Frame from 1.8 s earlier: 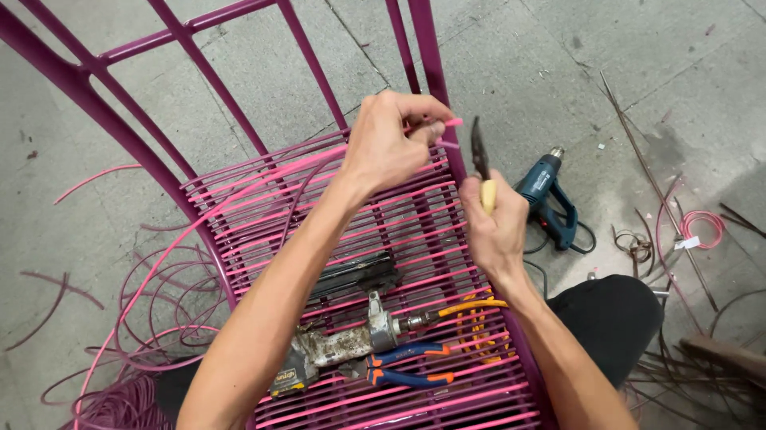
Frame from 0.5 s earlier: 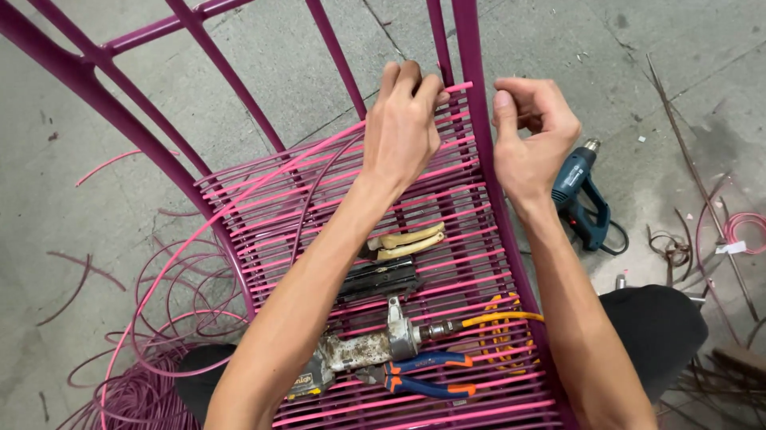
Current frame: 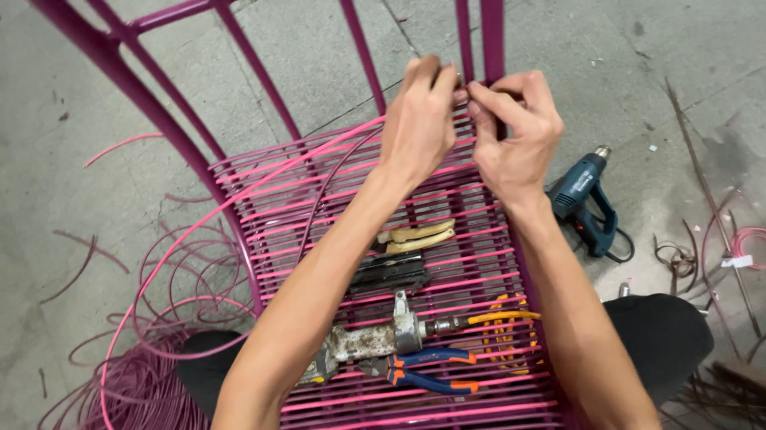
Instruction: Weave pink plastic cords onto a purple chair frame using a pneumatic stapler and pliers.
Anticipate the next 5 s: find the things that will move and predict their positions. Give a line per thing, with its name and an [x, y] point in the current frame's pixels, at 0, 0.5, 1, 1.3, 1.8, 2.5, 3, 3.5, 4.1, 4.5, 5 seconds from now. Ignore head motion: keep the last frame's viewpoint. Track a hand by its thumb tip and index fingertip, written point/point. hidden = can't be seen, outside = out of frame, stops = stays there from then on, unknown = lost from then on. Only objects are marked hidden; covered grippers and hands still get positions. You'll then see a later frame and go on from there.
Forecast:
worn grey pneumatic stapler: [364, 331] [364, 331] [364, 331] [364, 331] [364, 331] [364, 331] [359, 327] [482, 267] [524, 165] [513, 160] [516, 161]
long pink plastic cord: [254, 186] [243, 189] [252, 186] [247, 182] [250, 185] [246, 190] [240, 192] [237, 196] [237, 199] stops
long purple plastic cord: [329, 179] [320, 183] [327, 185] [322, 181] [324, 184] [322, 187] [322, 182] [342, 170] [333, 181] stops
left hand: [450, 96]/[452, 75] [458, 86]/[450, 80] [449, 101]/[455, 89] [447, 109]/[467, 81] [444, 108]/[459, 86] [434, 111]/[451, 91] [434, 109]/[443, 98] [428, 120]/[443, 94] [430, 122]/[436, 96] [425, 125]/[435, 88] [426, 126]/[433, 89]
right hand: [484, 101]/[482, 81] [485, 96]/[485, 85] [485, 77]/[490, 62] [487, 75]/[490, 61] [487, 82]/[483, 69] [487, 207]/[486, 208] [366, 390]/[321, 319] [482, 310]/[487, 249] [506, 188]/[534, 202] [498, 187]/[522, 197] [497, 187]/[522, 198]

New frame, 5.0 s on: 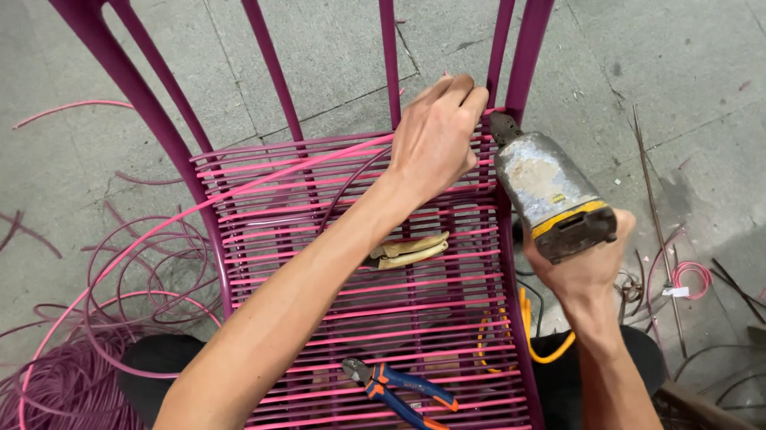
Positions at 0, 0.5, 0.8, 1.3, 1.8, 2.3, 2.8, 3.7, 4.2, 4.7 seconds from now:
worn grey pneumatic stapler: [548, 191] [551, 192] [552, 191] [505, 292] [411, 356] [426, 374] stops
long pink plastic cord: [236, 191] [241, 188] [249, 184] [252, 192] [246, 205] [262, 203] [248, 206] [261, 224] [179, 136] [221, 187]
long purple plastic cord: [345, 185] [346, 185] [350, 182] [365, 178] [362, 193] [377, 198] hidden hidden [181, 211] [194, 226]
left hand: [458, 139]/[476, 102] [458, 138]/[477, 104] [464, 140]/[478, 102] [466, 127]/[482, 108] [480, 126]/[479, 113] [466, 137]/[485, 104] [391, 157]/[393, 139] [381, 176]/[391, 134] [380, 141]/[399, 132] [376, 148]/[402, 131]
right hand: [524, 214]/[547, 229] [522, 208]/[537, 222] [525, 210]/[543, 223] [528, 344]/[535, 248] [411, 408]/[378, 349] [504, 140]/[494, 125] [495, 129]/[492, 125] [460, 129]/[448, 120] [469, 139]/[456, 134] [459, 146]/[445, 119]

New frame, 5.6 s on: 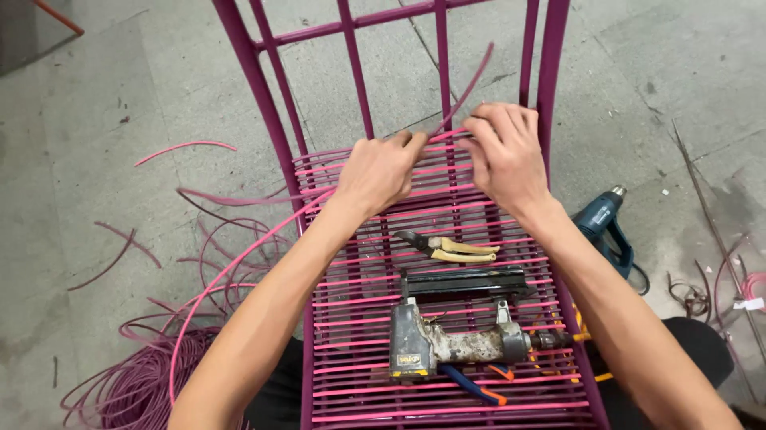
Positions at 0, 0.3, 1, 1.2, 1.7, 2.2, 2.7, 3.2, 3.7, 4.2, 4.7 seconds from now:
long pink plastic cord: [305, 209] [302, 200] [313, 188] [313, 188] [319, 186] [320, 179] [330, 167] [330, 163] [326, 166] [324, 164] [327, 152]
long purple plastic cord: [281, 199] [284, 146] [296, 197] [317, 210] [297, 166] [299, 156] [313, 149] [315, 147] [314, 150] [310, 152] [306, 155]
left hand: [416, 158]/[420, 139] [397, 172]/[417, 151] [413, 175]/[420, 158] [431, 173]/[428, 164] [406, 146]/[405, 136] [428, 142]/[422, 132] [424, 144]/[441, 126] [438, 135]/[446, 129] [426, 141]/[440, 130] [426, 142]/[447, 131] [427, 143]/[456, 130]
right hand: [467, 141]/[468, 122] [473, 141]/[475, 137] [509, 153]/[498, 148] [513, 148]/[506, 143] [546, 134]/[549, 132] [532, 129]/[536, 123] [525, 112]/[569, 98] [541, 122]/[552, 110] [497, 120]/[490, 114] [485, 133]/[475, 128] [485, 132]/[474, 122]

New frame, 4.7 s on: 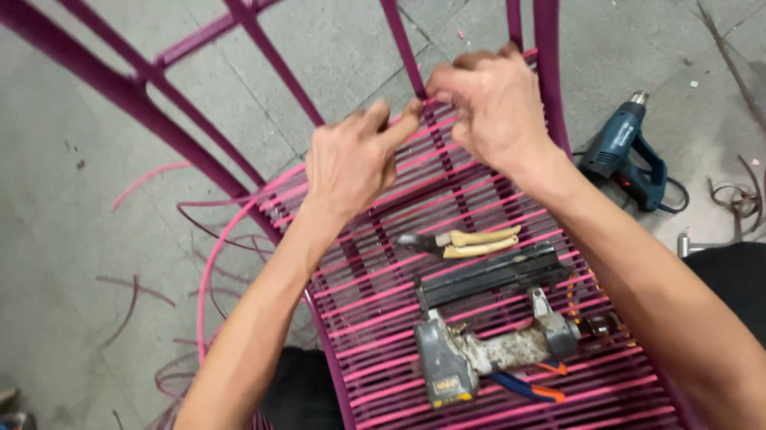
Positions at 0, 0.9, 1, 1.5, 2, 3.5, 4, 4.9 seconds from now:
worn grey pneumatic stapler: [491, 337] [491, 337] [491, 337] [484, 323] [468, 187] [457, 182] [452, 179] [441, 170]
long pink plastic cord: [261, 195] [254, 187] [251, 188] [232, 195] [219, 204] [213, 205] [215, 203] [218, 191]
long purple plastic cord: [239, 201] [224, 194] [224, 195] [208, 204] [202, 210] [200, 214] [201, 213] [198, 202]
left hand: [387, 137]/[417, 112] [389, 131]/[406, 121] [388, 130]/[405, 120] [379, 136]/[395, 118] [375, 143]/[380, 130] [372, 140]/[377, 130] [373, 138]/[374, 130] [372, 133]/[381, 118]
right hand: [456, 102]/[438, 94] [448, 136]/[426, 106] [446, 232]/[423, 200] [485, 356]/[440, 311] [473, 217]/[478, 181] [468, 210]/[464, 176] [460, 206]/[458, 172] [447, 205]/[458, 168]

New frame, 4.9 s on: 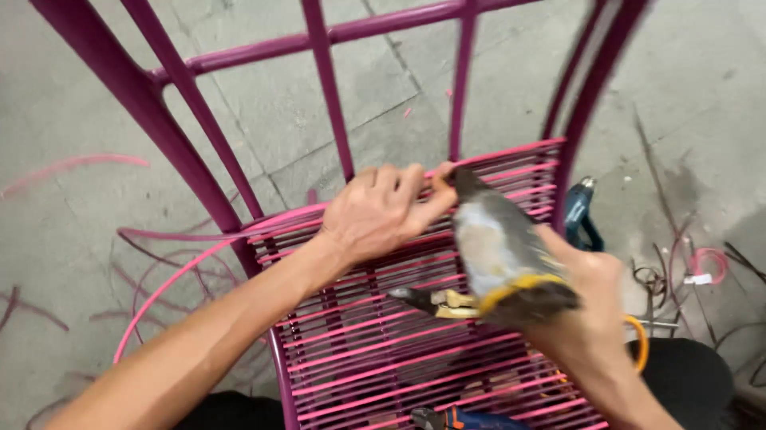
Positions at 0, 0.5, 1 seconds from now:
worn grey pneumatic stapler: [505, 253] [489, 389] outside
long pink plastic cord: [245, 234] [257, 240] [274, 252]
long purple plastic cord: [203, 236] [215, 245] [245, 238]
left hand: [425, 193]/[439, 181] [413, 206]/[449, 172] [435, 190]/[455, 171]
right hand: [498, 287]/[515, 251] outside/[444, 339] [503, 242]/[492, 233]

